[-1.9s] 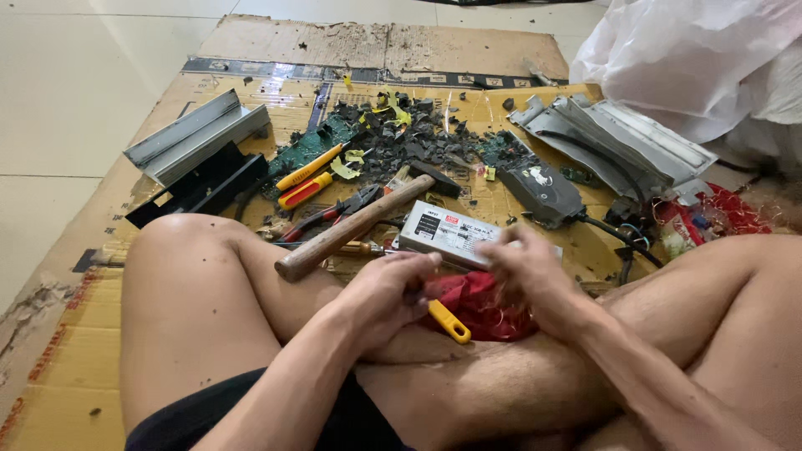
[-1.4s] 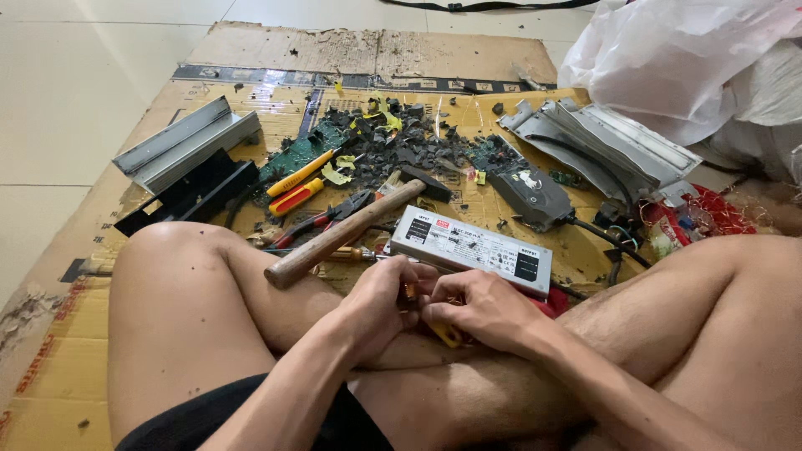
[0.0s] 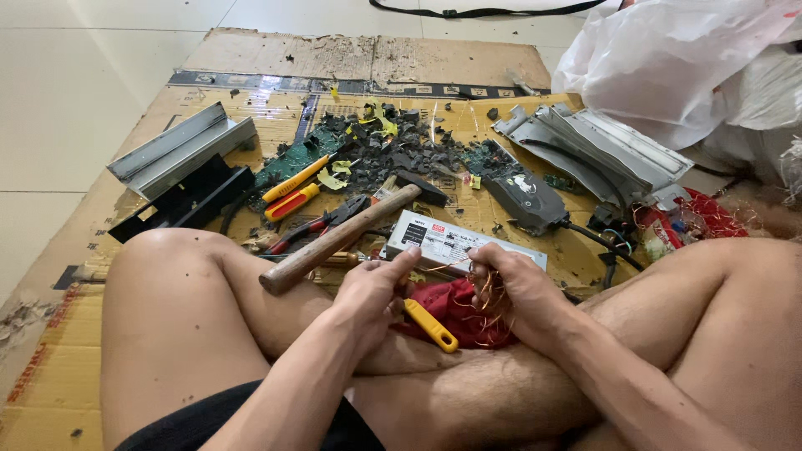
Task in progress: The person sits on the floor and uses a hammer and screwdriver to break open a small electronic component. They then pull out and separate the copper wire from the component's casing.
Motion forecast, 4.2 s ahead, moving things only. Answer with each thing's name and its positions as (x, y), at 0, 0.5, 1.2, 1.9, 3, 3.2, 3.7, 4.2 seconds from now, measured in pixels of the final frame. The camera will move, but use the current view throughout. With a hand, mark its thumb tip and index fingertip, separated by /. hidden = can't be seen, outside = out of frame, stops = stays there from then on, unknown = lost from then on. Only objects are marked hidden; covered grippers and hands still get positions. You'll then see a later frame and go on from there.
small black copper-wound coil component: (403, 283) (413, 291) (442, 303) (406, 274) (420, 287) (417, 287) (405, 273) (415, 293)
tangle of thin copper wire: (486, 298) (492, 293) (505, 285) (509, 283) (467, 294) (468, 298) (471, 308) (492, 296)
left hand: (419, 249)/(406, 267) (422, 271)/(419, 276) (444, 289)/(444, 291) (412, 270)/(423, 259) (430, 271)/(427, 269) (425, 270)/(419, 266) (407, 263)/(400, 253) (424, 289)/(426, 283)
right hand: (471, 251)/(474, 269) (485, 244)/(489, 263) (504, 232)/(507, 251) (517, 234)/(515, 250) (428, 283)/(434, 286) (439, 282)/(443, 300) (441, 266)/(453, 286) (478, 248)/(489, 259)

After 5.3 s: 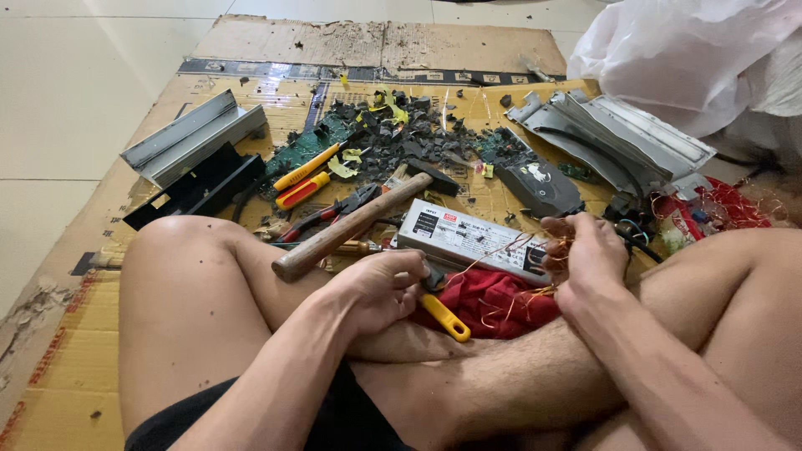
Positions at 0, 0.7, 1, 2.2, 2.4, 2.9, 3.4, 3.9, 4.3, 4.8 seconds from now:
small black copper-wound coil component: (431, 276) (435, 274) (436, 272) (421, 267) (430, 265) (403, 240) (417, 262) (424, 265) (418, 271) (426, 261)
tangle of thin copper wire: (545, 266) (489, 329) (481, 334) (511, 291) (515, 291) (518, 285) (529, 281) (481, 307) (498, 302) (506, 265)
left hand: (427, 275)/(425, 257) (433, 273)/(432, 253) (437, 270)/(429, 250) (432, 262)/(438, 266) (432, 273)/(438, 274) (403, 244)/(402, 245) (417, 264)/(412, 243) (426, 264)/(421, 249) (426, 266)/(414, 247) (431, 265)/(425, 239)
right hand: (574, 221)/(583, 224) (428, 301)/(454, 323) (427, 303)/(445, 321) (489, 225)/(484, 239) (495, 224)/(489, 237) (503, 215)/(496, 228) (536, 200)/(535, 209) (450, 255)/(433, 253) (450, 264)/(474, 287) (502, 213)/(517, 226)

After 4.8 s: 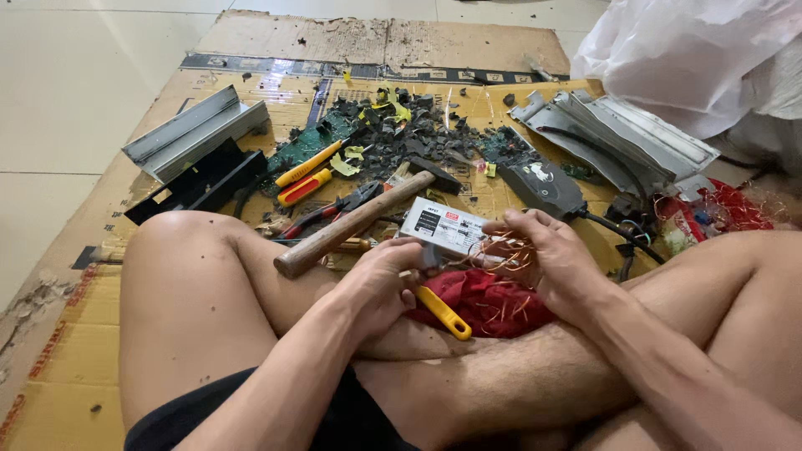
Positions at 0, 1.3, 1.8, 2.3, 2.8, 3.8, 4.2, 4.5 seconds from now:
small black copper-wound coil component: (429, 258) (433, 254) (440, 260) (431, 258) (427, 247) (435, 256) (438, 272) (423, 252)
tangle of thin copper wire: (509, 263) (538, 271) (493, 308) (498, 305) (511, 286) (485, 316) (484, 310) (491, 306)
left hand: (434, 262)/(427, 236) (429, 249)/(412, 242) (449, 261)/(449, 248) (432, 261)/(425, 244) (422, 252)/(409, 238) (429, 259)/(422, 243) (446, 260)/(445, 261) (427, 239)/(416, 240)
right hand: (506, 211)/(520, 225) (558, 181)/(534, 213) (447, 250)/(462, 286) (453, 262)/(468, 283) (497, 222)/(502, 243) (437, 275)/(433, 294) (452, 272)/(452, 291) (463, 260)/(459, 278)

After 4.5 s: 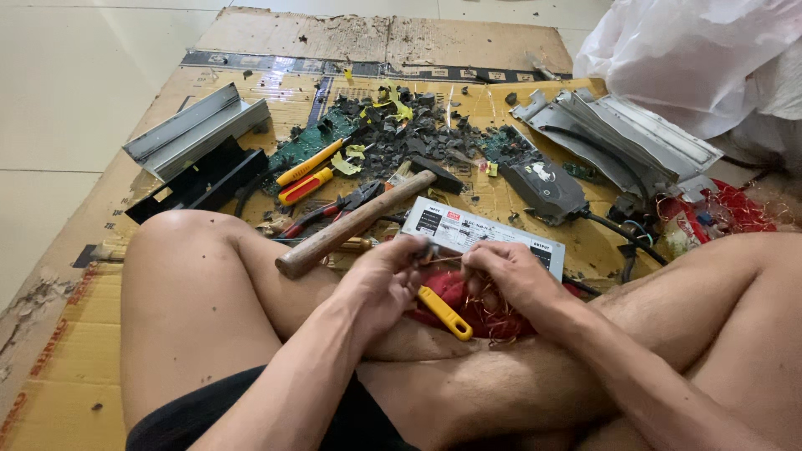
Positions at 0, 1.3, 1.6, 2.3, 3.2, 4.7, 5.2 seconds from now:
small black copper-wound coil component: (425, 252) (441, 282) (439, 276) (431, 257) (431, 260) (445, 260) (441, 270)
tangle of thin copper wire: (494, 307) (498, 306) (502, 304) (498, 276) (497, 322) (501, 317) (499, 324)
left hand: (429, 239)/(418, 240) (455, 284)/(448, 271) (449, 267)/(435, 257) (443, 257)/(448, 256) (437, 253)/(420, 241) (447, 242)/(436, 248) (443, 257)/(432, 258)
right hand: (465, 260)/(461, 279) (452, 274)/(453, 279) (461, 266)/(463, 273) (497, 229)/(500, 231) (443, 289)/(449, 303) (460, 275)/(467, 271) (444, 279)/(450, 292)

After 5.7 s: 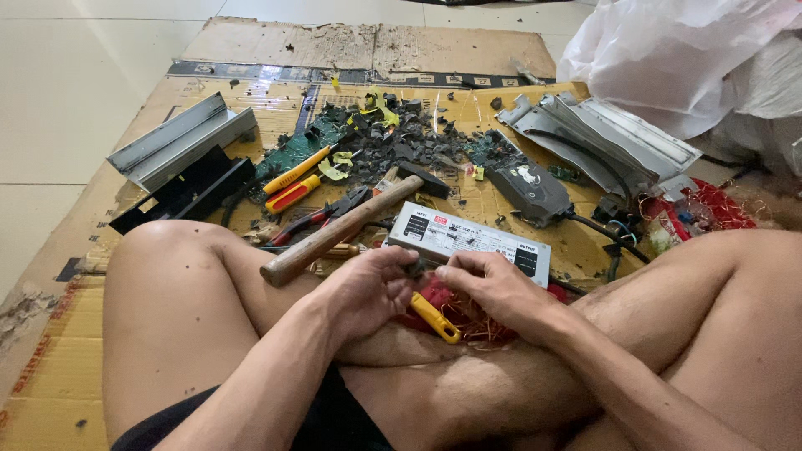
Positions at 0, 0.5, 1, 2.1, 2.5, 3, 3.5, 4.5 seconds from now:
small black copper-wound coil component: (416, 268) (432, 283) (422, 286) (422, 259) (416, 257) (414, 265) (390, 245) (420, 259)
tangle of thin copper wire: (481, 318) (488, 292) (489, 295) (487, 329) (490, 310) (496, 302) (501, 295) (482, 325)
left hand: (422, 256)/(418, 255) (444, 283)/(442, 273) (456, 269)/(450, 286) (426, 251)/(418, 254) (420, 252)/(407, 247) (421, 264)/(420, 262) (391, 246)/(387, 247) (417, 254)/(405, 249)
right hand: (438, 273)/(442, 292) (472, 240)/(477, 256) (467, 245)/(469, 262) (433, 287)/(436, 292) (464, 250)/(464, 255) (486, 235)/(489, 241) (487, 233)/(490, 239) (428, 263)/(440, 286)

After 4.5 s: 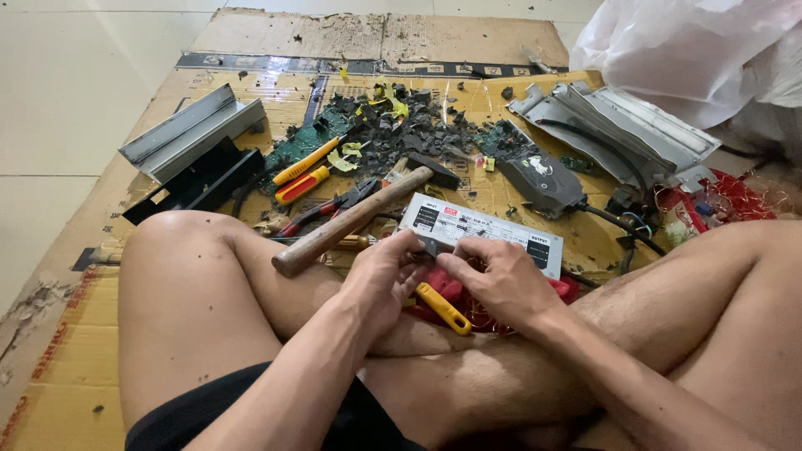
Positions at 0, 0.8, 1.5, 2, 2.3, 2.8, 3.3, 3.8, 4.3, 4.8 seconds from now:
small black copper-wound coil component: (431, 249) (440, 255) (430, 247) (431, 248) (437, 257) (449, 254) (447, 251) (461, 251) (454, 258) (489, 215)
tangle of thin copper wire: (494, 316) (503, 297) (501, 291) (485, 309) (486, 319) (479, 301) (497, 302) (494, 294) (491, 298) (495, 287)
left hand: (428, 244)/(416, 239) (445, 250)/(427, 241) (436, 253)/(434, 241) (433, 255)/(424, 235) (444, 257)/(431, 238) (447, 271)/(441, 248) (430, 249)/(438, 247) (433, 253)/(437, 252) (423, 238)/(424, 242) (450, 283)/(445, 291)
right hand: (439, 254)/(451, 277) (477, 235)/(484, 261) (478, 231)/(480, 255) (460, 272)/(443, 267) (434, 281)/(444, 274) (445, 264)/(447, 256) (456, 257)/(449, 255) (454, 240)/(450, 262) (449, 256)/(449, 260) (496, 217)/(486, 219)

